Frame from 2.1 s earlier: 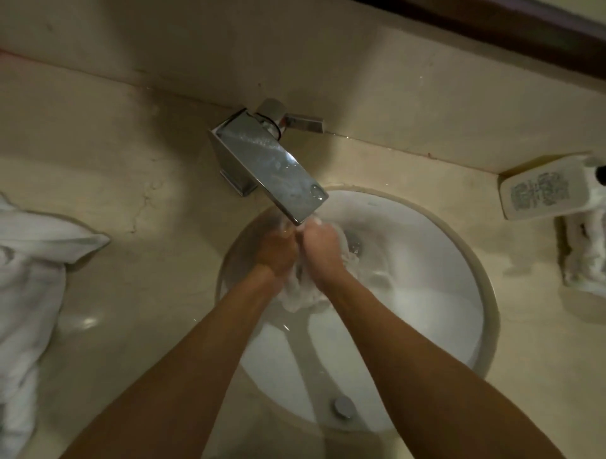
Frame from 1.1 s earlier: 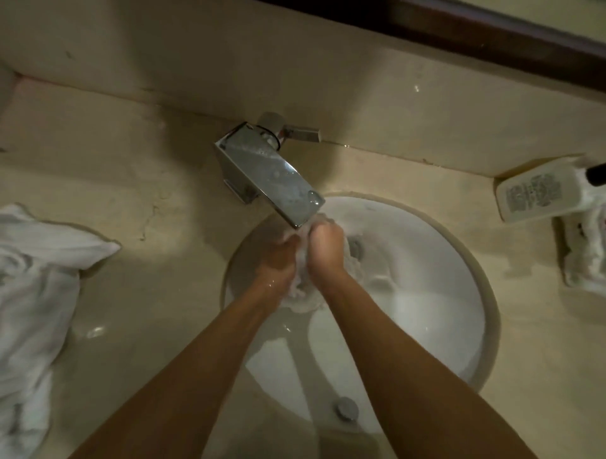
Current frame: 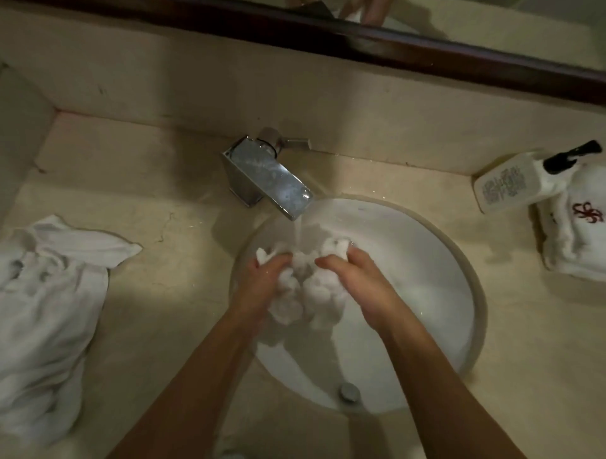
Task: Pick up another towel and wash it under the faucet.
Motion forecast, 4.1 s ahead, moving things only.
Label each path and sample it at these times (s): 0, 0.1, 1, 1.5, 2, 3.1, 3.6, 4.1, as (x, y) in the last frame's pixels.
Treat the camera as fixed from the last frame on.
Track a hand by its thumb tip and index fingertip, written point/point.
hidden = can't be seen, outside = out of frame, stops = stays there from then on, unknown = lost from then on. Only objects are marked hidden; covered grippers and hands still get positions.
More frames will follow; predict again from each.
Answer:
wet white towel with red flower emblem: (305, 282) (303, 272) (303, 280) (304, 284) (289, 283) (311, 271) (293, 290) (304, 289)
left hand: (287, 251)/(293, 262) (266, 235)/(285, 254) unknown
right hand: (318, 254)/(315, 256) (327, 231)/(319, 237) unknown

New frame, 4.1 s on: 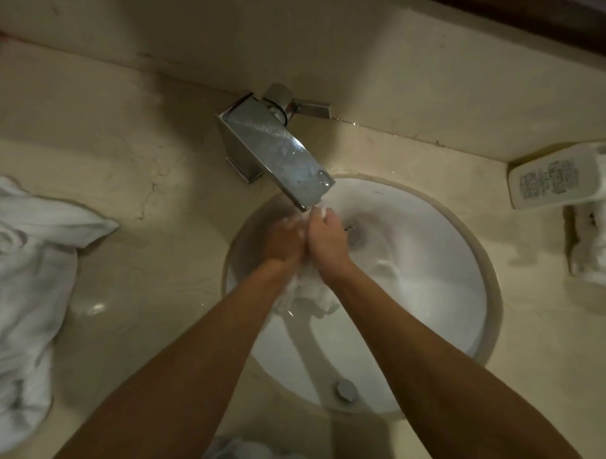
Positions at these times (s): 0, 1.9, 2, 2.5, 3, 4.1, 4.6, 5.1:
wet white towel with red flower emblem: (306, 279) (309, 281) (292, 279) (285, 274) (320, 281) (294, 282) (299, 281) (303, 281)
left hand: (290, 214)/(309, 226) (295, 216)/(309, 236) (293, 209)/(305, 223) (280, 231)/(286, 235) (267, 262)/(289, 265) (287, 217)/(297, 217) unknown
right hand: (312, 208)/(303, 219) (317, 211)/(311, 222) (307, 212)/(305, 223) (289, 239)/(297, 242) (382, 266)/(367, 254) (282, 201)/(284, 217) unknown

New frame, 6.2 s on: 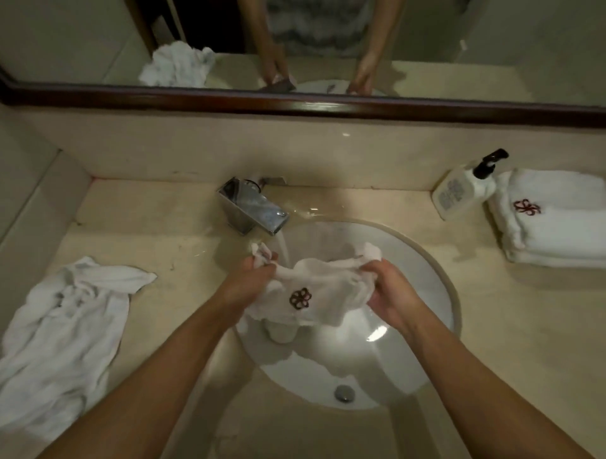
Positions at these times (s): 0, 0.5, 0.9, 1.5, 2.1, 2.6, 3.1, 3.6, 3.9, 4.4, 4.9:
wet white towel with red flower emblem: (312, 292) (322, 281) (340, 211) (352, 247) (348, 270) (323, 283) (295, 276) (294, 274) (298, 261) (315, 259) (363, 275)
left hand: (280, 261)/(280, 256) (320, 210)/(310, 177) (374, 254)/(357, 225) (350, 254)/(341, 244) (338, 272)/(345, 247) (298, 240)/(296, 237) (282, 238)/(277, 226) (278, 231)/(272, 223) (293, 237)/(289, 237) (307, 244)/(296, 244) (352, 271)/(351, 239)
right hand: (356, 269)/(347, 264) (313, 227)/(317, 210) (350, 110)/(335, 94) (423, 256)/(447, 234) (345, 252)/(342, 240) (313, 260)/(316, 245) (277, 245)/(274, 241) (272, 253)/(279, 234) (283, 282)/(321, 241) (319, 263)/(320, 257) (345, 259)/(349, 241)

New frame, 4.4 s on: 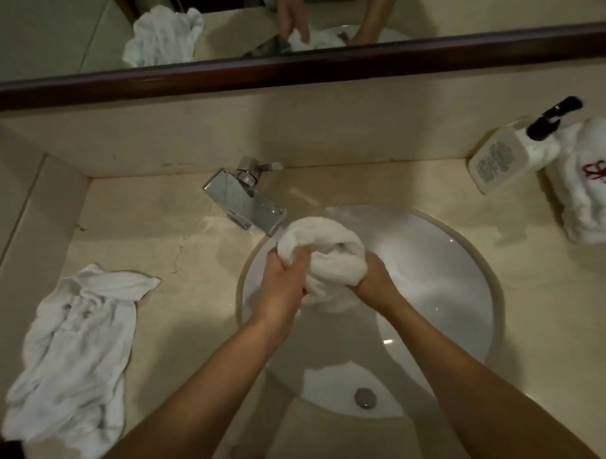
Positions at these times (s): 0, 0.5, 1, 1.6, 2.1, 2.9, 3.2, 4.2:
wet white towel with red flower emblem: (324, 257) (380, 277) (339, 282) (340, 283) (354, 285) (342, 287) (336, 286) (343, 290)
left hand: (311, 243)/(301, 240) (366, 274)/(365, 232) (333, 250)/(354, 257) (332, 246)/(333, 258) (317, 244)/(333, 261) (350, 245)/(352, 251) (345, 248)/(344, 257) (351, 248)/(350, 258)
right hand: (328, 262)/(331, 252) (355, 263)/(361, 235) (356, 269)/(338, 272) (331, 274)/(326, 275) (351, 268)/(331, 280) (324, 296)/(321, 285) (315, 298)/(316, 286) (326, 290)/(323, 310)

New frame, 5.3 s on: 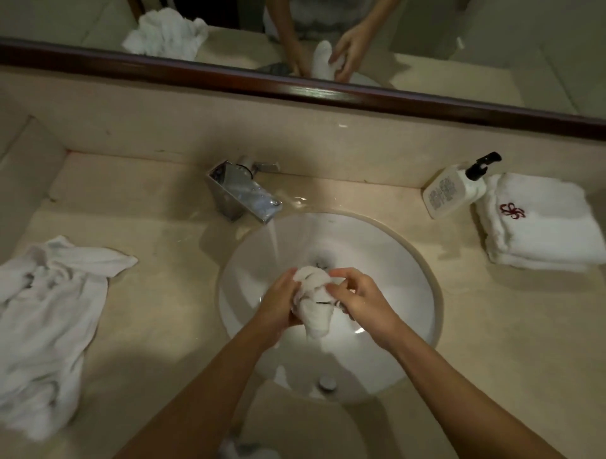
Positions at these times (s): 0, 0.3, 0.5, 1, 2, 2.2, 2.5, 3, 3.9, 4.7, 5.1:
wet white towel with red flower emblem: (314, 299) (314, 298) (326, 292) (331, 273) (454, 164) (348, 277) (309, 306) (293, 292) (298, 284) (292, 275) (303, 293)
left hand: (301, 280)/(313, 274) (282, 286)/(291, 265) (347, 301)/(339, 258) (318, 213)/(321, 227) outside (288, 246)/(292, 228) (275, 243)/(294, 257) (271, 236)/(282, 240) (279, 258)/(276, 264) (252, 241)/(275, 262) (291, 298)/(289, 300)
right hand: (327, 284)/(327, 275) (339, 277)/(335, 269) (334, 263)/(334, 273) (359, 229)/(372, 235) outside (399, 210)/(393, 221) (310, 251)/(311, 252) (268, 227)/(268, 225) (280, 226)/(277, 227) (321, 244)/(319, 246) (305, 300)/(299, 306)

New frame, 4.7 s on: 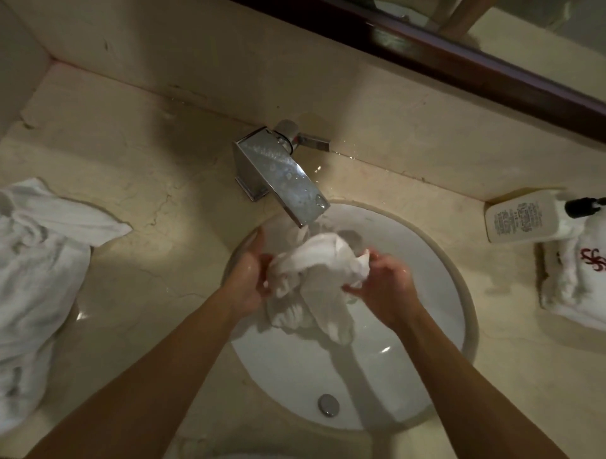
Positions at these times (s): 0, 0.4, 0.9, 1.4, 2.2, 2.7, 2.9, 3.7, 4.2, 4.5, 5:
wet white towel with red flower emblem: (314, 282) (320, 298) (308, 256) (305, 276) (304, 274) (305, 288) (303, 286) (302, 271) (300, 272) (308, 276) (299, 279)
left hand: (273, 228)/(294, 255) (305, 302)/(302, 301) (301, 246)/(299, 235) (300, 235)/(305, 239) (298, 234)/(310, 236) (277, 257)/(285, 267) (284, 248)/(312, 265) (300, 231)/(298, 242) (287, 240)/(295, 258) (307, 236)/(314, 246) (281, 244)/(287, 246)
right hand: (363, 259)/(356, 257) (321, 306)/(313, 311) (316, 252)/(320, 239) (307, 223)/(312, 227) (302, 234)/(294, 245) (346, 267)/(309, 290) (303, 261)/(289, 276) (301, 223)/(299, 234) (319, 251)/(311, 247) (310, 236)/(306, 245) (294, 237)/(293, 247)

